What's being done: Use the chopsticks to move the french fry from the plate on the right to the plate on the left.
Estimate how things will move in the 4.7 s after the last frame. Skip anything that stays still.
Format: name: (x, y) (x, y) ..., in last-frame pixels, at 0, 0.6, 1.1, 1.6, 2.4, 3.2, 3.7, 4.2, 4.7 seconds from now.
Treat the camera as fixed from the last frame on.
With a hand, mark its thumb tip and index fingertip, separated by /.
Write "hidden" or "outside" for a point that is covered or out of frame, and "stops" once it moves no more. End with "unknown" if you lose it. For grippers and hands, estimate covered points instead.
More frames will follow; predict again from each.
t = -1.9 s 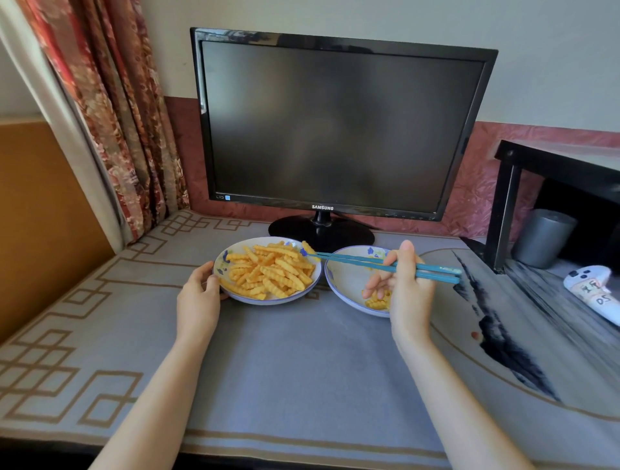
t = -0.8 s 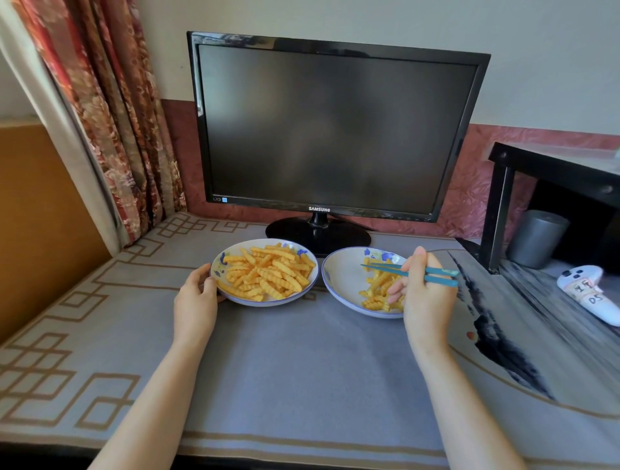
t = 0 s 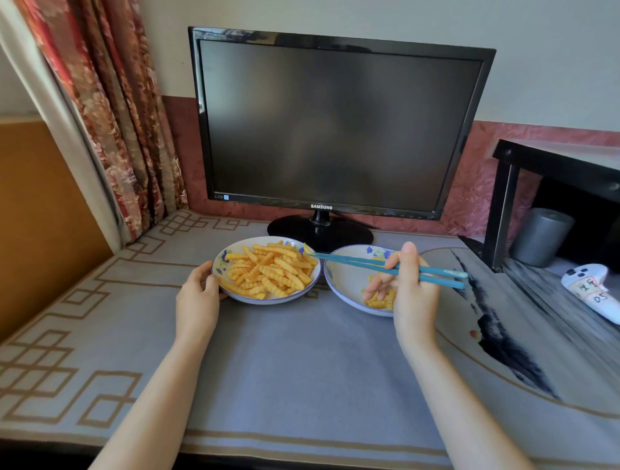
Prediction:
teal chopsticks: (390, 267) (406, 267) (441, 268) (437, 266) (365, 266) (416, 261) (433, 267) (427, 261) (370, 261)
crinkle-cut fry: hidden hidden (378, 263) (379, 263) (276, 250) hidden hidden hidden hidden
short crinkle-cut fry: hidden hidden hidden hidden hidden (382, 264) (380, 262) (348, 244) (296, 245)
right hand: (408, 246)/(388, 269) (421, 243)/(401, 265) (455, 245)/(434, 267) (449, 244)/(431, 266) (387, 244)/(372, 268) (431, 239)/(413, 259) (445, 244)/(427, 265) (445, 239)/(421, 260) (384, 240)/(369, 262)

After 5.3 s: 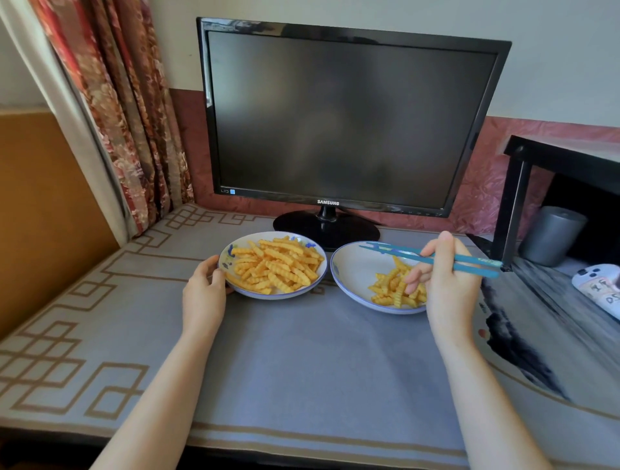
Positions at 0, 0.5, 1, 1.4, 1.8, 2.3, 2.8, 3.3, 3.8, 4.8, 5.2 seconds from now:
teal chopsticks: (431, 258) (453, 267) (449, 263) (384, 258) (374, 258) (441, 260) (480, 265) (452, 275) (414, 249) (408, 256) (465, 260)
crinkle-cut fry: (399, 263) (398, 263) (373, 243) (311, 240) hidden hidden hidden hidden hidden hidden hidden
long curved crinkle-cut fry: hidden hidden hidden hidden hidden hidden hidden (378, 273) (327, 243) (234, 270) (234, 270)
right hand: (445, 235)/(424, 256) (466, 245)/(447, 265) (471, 239)/(444, 261) (401, 236)/(383, 259) (387, 238)/(373, 259) (456, 239)/(437, 259) (494, 238)/(474, 264) (467, 248)/(449, 276) (436, 225)/(413, 250) (424, 230)/(406, 257) (480, 232)/(462, 256)

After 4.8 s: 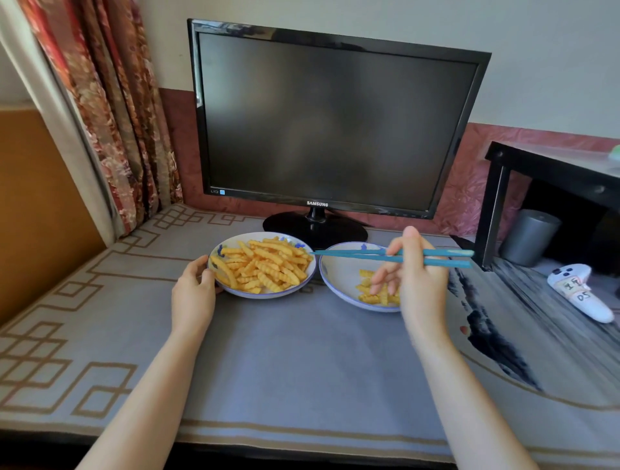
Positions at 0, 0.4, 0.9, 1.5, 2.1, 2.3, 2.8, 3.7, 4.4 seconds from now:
teal chopsticks: (393, 256) (447, 259) (427, 260) (422, 263) (367, 244) (321, 249) (361, 251) (423, 267) (316, 253)
long crinkle-cut fry: hidden hidden (358, 267) (342, 267) (271, 238) (241, 260) (236, 266) stops
short crinkle-cut fry: hidden hidden hidden hidden hidden hidden hidden (343, 267) (246, 251)
right hand: (408, 231)/(391, 256) (460, 232)/(444, 256) (442, 234)/(425, 259) (433, 237)/(418, 261) (389, 219)/(371, 246) (341, 222)/(323, 251) (376, 225)/(361, 253) (443, 241)/(422, 267) (332, 226)/(318, 252)

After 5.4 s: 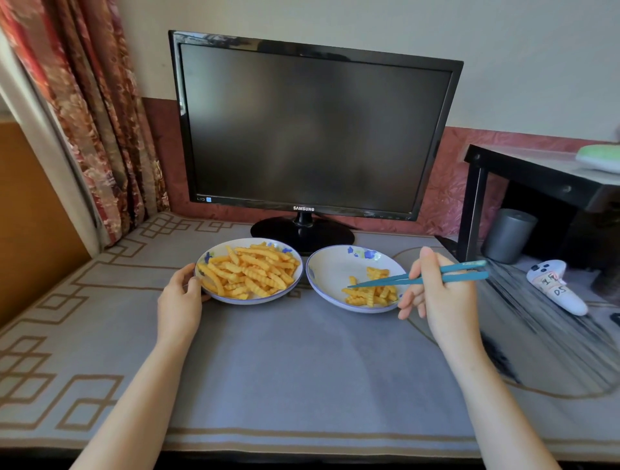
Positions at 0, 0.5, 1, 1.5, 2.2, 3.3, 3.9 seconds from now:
teal chopsticks: (418, 278) (393, 266) (319, 254) (369, 261) (438, 276) (441, 268) (451, 271)
stubby crinkle-cut fry: (354, 283) (312, 258) (255, 253) hidden hidden hidden hidden
long crinkle-cut fry: hidden hidden hidden hidden hidden (351, 289) (347, 277)
right hand: (428, 251)/(415, 279) (412, 240)/(391, 267) (330, 232)/(317, 257) (384, 238)/(369, 262) (444, 247)/(435, 274) (456, 238)/(444, 264) (469, 240)/(452, 271)

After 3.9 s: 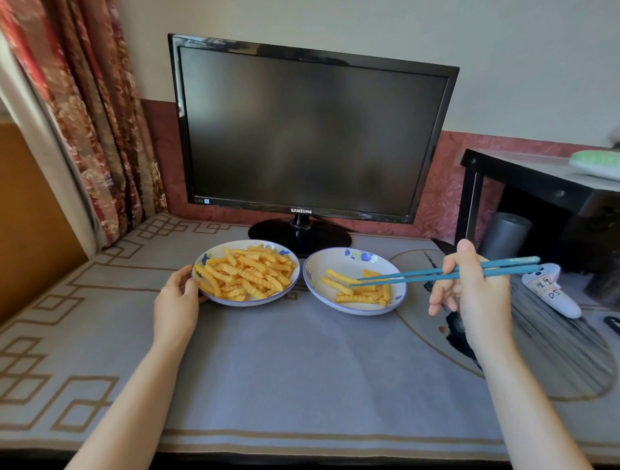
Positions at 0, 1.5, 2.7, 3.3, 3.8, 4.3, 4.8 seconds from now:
teal chopsticks: (446, 274) (396, 259) (318, 232) (356, 244) (430, 277) (439, 284) (419, 268)
long crinkle-cut fry: (344, 279) (278, 250) hidden hidden hidden hidden hidden
crinkle-cut fry: (336, 286) (336, 286) (255, 239) hidden hidden hidden hidden
thick crinkle-cut fry: (356, 299) (356, 299) (356, 299) (356, 299) (356, 299) (355, 296) (329, 263)
right hand: (463, 243)/(447, 274) (409, 233)/(396, 257) (335, 210)/(319, 232) (370, 223)/(356, 244) (445, 248)/(432, 275) (448, 254)/(438, 285) (440, 244)/(423, 269)

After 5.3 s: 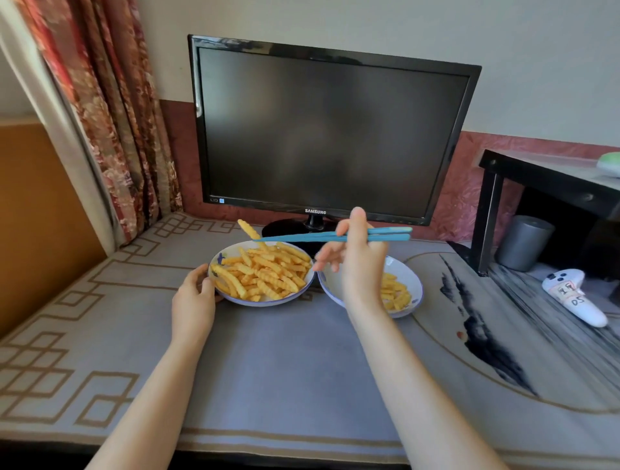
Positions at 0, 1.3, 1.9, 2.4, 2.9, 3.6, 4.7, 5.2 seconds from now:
teal chopsticks: (333, 236) (460, 290) (444, 290) (340, 267) (392, 274) (442, 296) (436, 295) (442, 296)
short crinkle-cut fry: hidden (374, 300) (348, 279) (263, 259) hidden hidden hidden hidden
long ridged fry: hidden hidden (368, 294) (368, 294) (368, 294) (368, 294) (356, 286) (357, 287)
right hand: (356, 212)/(338, 238) (474, 262)/(460, 289) (466, 264)/(448, 290) (358, 244)/(342, 270) (411, 252)/(394, 274) (460, 275)/(444, 296) (451, 272)/(435, 296) (460, 270)/(442, 295)

